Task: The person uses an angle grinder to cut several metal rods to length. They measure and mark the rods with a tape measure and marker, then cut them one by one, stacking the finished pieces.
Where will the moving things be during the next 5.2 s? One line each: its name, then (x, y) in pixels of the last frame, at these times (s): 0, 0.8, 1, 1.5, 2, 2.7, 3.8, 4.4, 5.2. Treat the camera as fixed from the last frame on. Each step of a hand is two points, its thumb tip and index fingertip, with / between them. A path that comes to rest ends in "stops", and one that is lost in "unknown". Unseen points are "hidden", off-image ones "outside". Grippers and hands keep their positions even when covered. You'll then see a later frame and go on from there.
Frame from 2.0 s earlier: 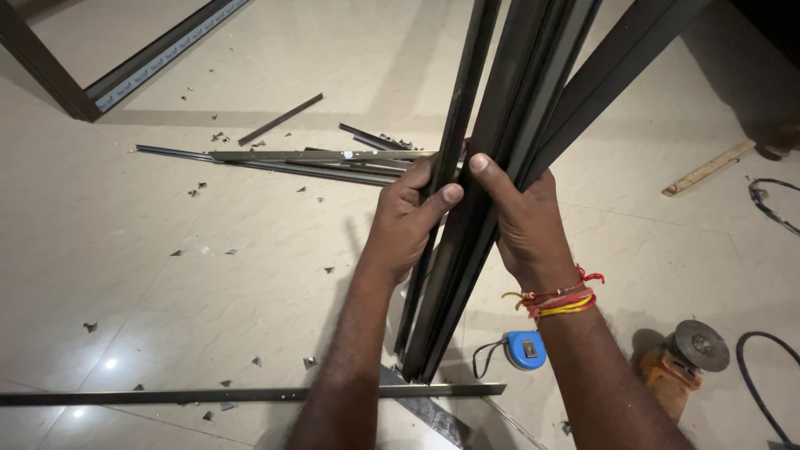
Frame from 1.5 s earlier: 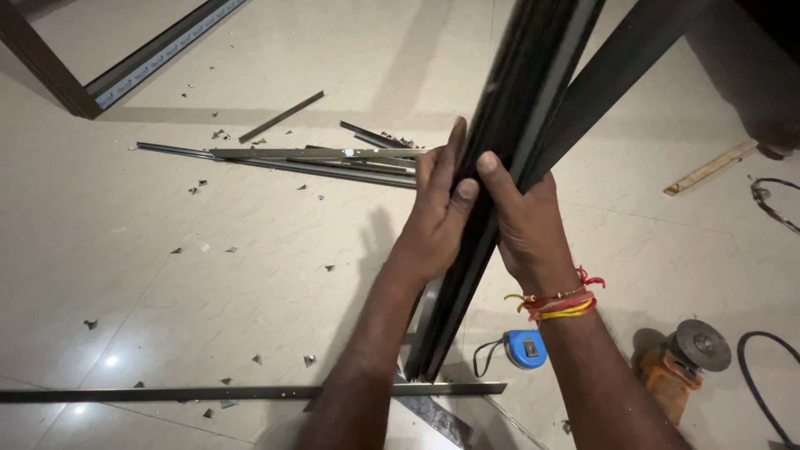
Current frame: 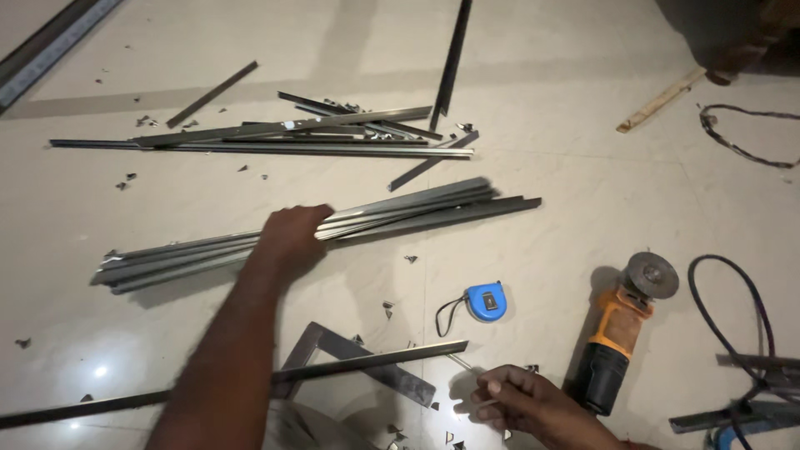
bundle of metal strips: (319, 233) (311, 243) (305, 246) (323, 263) (351, 252) stops
short mitred metal strip: hidden (364, 265) (364, 265) (364, 265) (364, 265) (363, 263) (320, 310) (270, 311) (315, 310)
long metal strip: (231, 386) (231, 386) (231, 386) (231, 386) (231, 386) (231, 386) (231, 386) (222, 389) (283, 339)
pen with green end: (475, 371) (473, 374) (474, 378) (491, 394) (491, 390) (488, 385) (608, 331) (508, 335) (566, 276)
left hand: (321, 246)/(330, 216) (305, 244)/(311, 229) (298, 241)/(301, 227) (342, 276)/(347, 260) (414, 293)/(409, 279) (382, 258)/(386, 256) (426, 333)/(421, 320) (404, 302)/(403, 294) (447, 299)/(442, 291)
right hand: (489, 377)/(476, 388) (477, 385)/(470, 387) (480, 384)/(474, 385) (501, 368)/(497, 374) (482, 396)/(490, 383) (490, 400)/(497, 389) (538, 321)/(540, 338) (473, 342)/(468, 352) (526, 287)/(526, 305)

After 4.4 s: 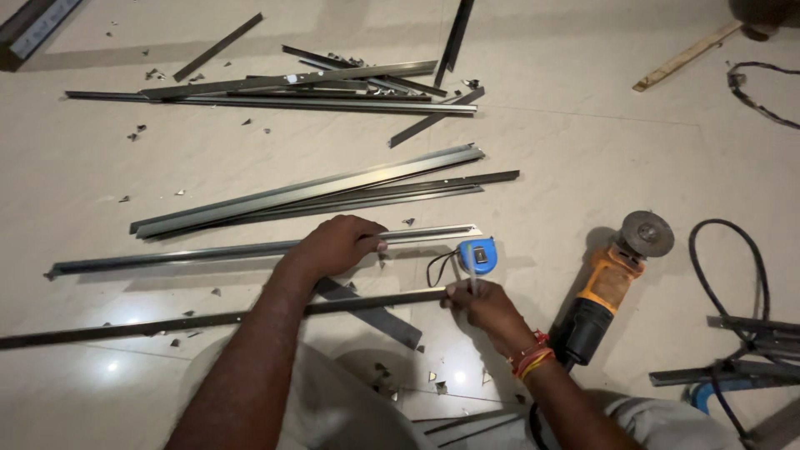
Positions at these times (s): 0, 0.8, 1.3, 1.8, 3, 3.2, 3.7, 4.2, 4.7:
short mitred metal strip: (265, 250) (306, 252) (293, 266) (289, 272) (294, 275) (295, 275) (322, 266) (359, 250) (363, 252)
long metal strip: (225, 319) (283, 276) (286, 282) (285, 281) (279, 285) (278, 285) (243, 284) (178, 284) (167, 284)
pen with green end: (472, 271) (529, 228) (529, 228) (528, 229) (514, 242) (513, 239) (517, 239) (530, 224) (538, 222)
left hand: (384, 244)/(386, 238) (426, 244)/(424, 238) (418, 255)/(410, 257) (415, 266)/(405, 267) (410, 270)/(400, 268) (409, 269)/(401, 267) (388, 273)/(389, 258) (288, 274)/(288, 259) (282, 276)/(272, 266)
right hand: (451, 286)/(447, 296) (507, 239)/(507, 255) (507, 233)/(506, 255) (506, 231)/(503, 254) (500, 258)/(495, 243) (499, 258)/(494, 241) (512, 251)/(509, 238) (523, 240)/(525, 233) (522, 237)/(522, 228)

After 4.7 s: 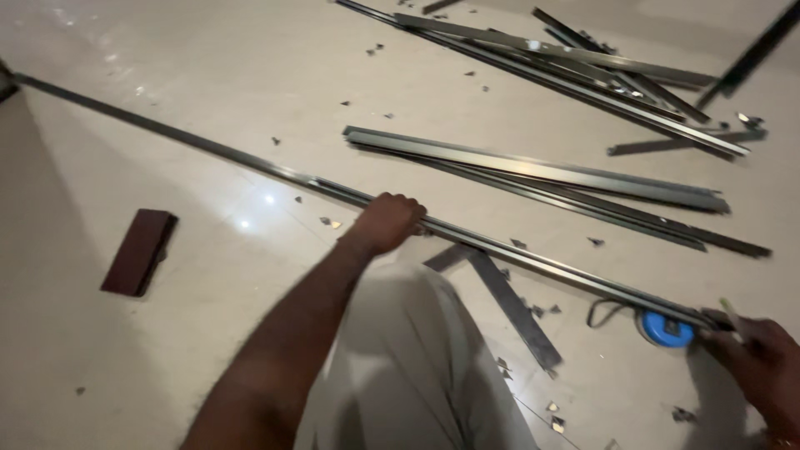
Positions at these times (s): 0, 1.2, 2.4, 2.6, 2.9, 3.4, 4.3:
short mitred metal strip: (500, 247) (484, 232) (443, 229) stops
long metal strip: (331, 191) (353, 170) (431, 231) stops
pen with green end: (736, 323) (722, 330) (709, 344) (683, 336) (684, 336) (681, 336) (717, 341)
left hand: (422, 233)/(417, 219) (421, 213)/(420, 200) (615, 329)/(610, 315) stops
right hand: (701, 328)/(705, 318) (697, 342)/(698, 328) (671, 357)/(677, 328) (655, 350)/(654, 331) (653, 347)/(655, 330) (653, 347)/(654, 332) (684, 338)/(665, 341)

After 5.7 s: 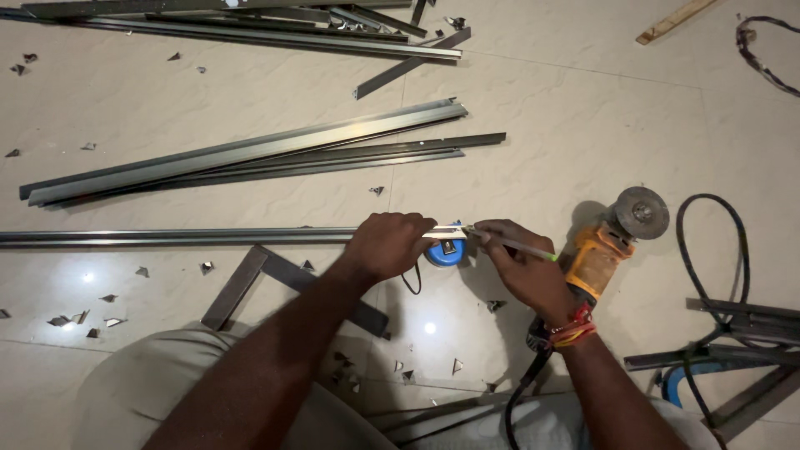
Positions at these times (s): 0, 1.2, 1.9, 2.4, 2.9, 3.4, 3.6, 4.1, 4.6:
short mitred metal strip: (229, 234) (229, 234) (229, 233) (229, 233) (228, 233) (228, 232) (228, 232) (226, 230) (188, 100)
pen with green end: (512, 244) (507, 242) (507, 244) (514, 244) (509, 240) (511, 241) (519, 239) (488, 214) (490, 214)
left hand: (436, 243)/(432, 233) (436, 244)/(431, 231) (435, 245)/(432, 231) (435, 243)/(432, 229) (435, 242)/(433, 230) (435, 243)/(432, 231) (436, 243)/(432, 232) (424, 235)/(422, 227) (339, 181)/(356, 177)
right hand: (486, 236)/(479, 227) (481, 238)/(473, 228) (482, 237)/(474, 228) (485, 237)/(478, 230) (484, 234)/(475, 226) (485, 238)/(475, 228) (496, 235)/(489, 239) (468, 225)/(466, 233) (469, 223)/(467, 238)

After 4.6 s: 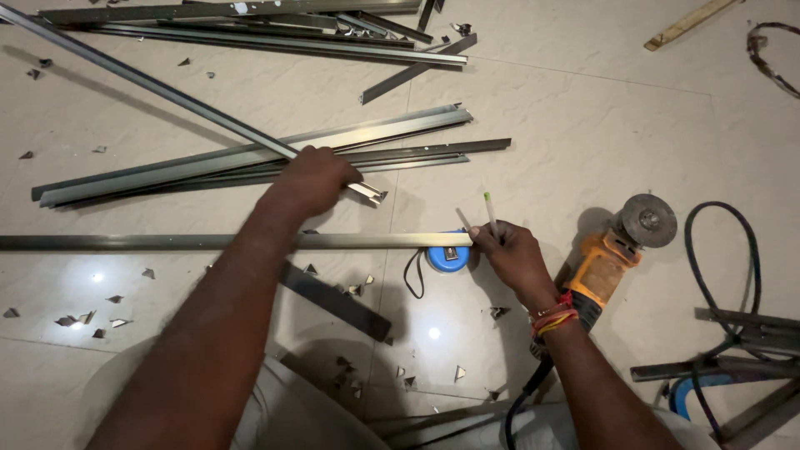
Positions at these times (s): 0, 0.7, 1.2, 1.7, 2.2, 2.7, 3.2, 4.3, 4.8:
short mitred metal strip: (194, 106) (183, 141) stops
long metal strip: (231, 241) (193, 253) (189, 231) (176, 237) (185, 244) (174, 244) (174, 244) (154, 241) (164, 241)
pen with green end: (492, 221) (462, 236) (436, 244) (443, 276) (439, 344) stops
orange and black angle grinder: (598, 274) (598, 274) (598, 274) (598, 274) (592, 276) (602, 273) (608, 257) (583, 257) (566, 254)
left hand: (343, 186)/(359, 182) (408, 266)/(399, 240) (401, 234)/(400, 220) (389, 246)/(392, 230) (389, 251)/(384, 231) (465, 280)/(463, 250) (544, 360)/(567, 279) (399, 219)/(379, 223) (413, 244)/(387, 232)
right hand: (472, 230)/(471, 245) (438, 242)/(438, 250) (413, 260)/(416, 247) (440, 275)/(452, 272) (582, 268)/(605, 273) (585, 262)/(573, 268) (619, 237)/(583, 242) (579, 245)/(557, 247) (547, 256)/(556, 233)

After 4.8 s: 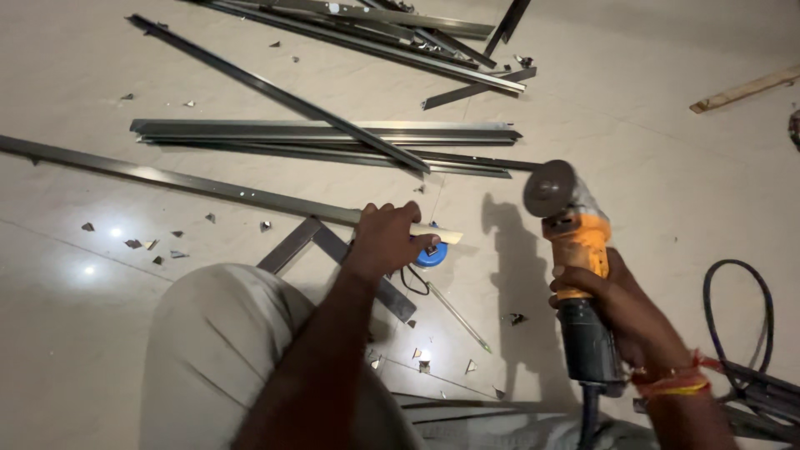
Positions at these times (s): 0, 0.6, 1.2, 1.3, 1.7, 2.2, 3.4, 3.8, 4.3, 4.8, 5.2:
orange and black angle grinder: (579, 273) (541, 281) (534, 281) stops
right hand: (561, 272)/(572, 256) (513, 292)/(535, 270) (510, 296)/(533, 270) (511, 297)/(533, 271) (512, 292)/(534, 263) (508, 291)/(532, 264) (512, 289)/(538, 261) (510, 290)/(533, 262) stops

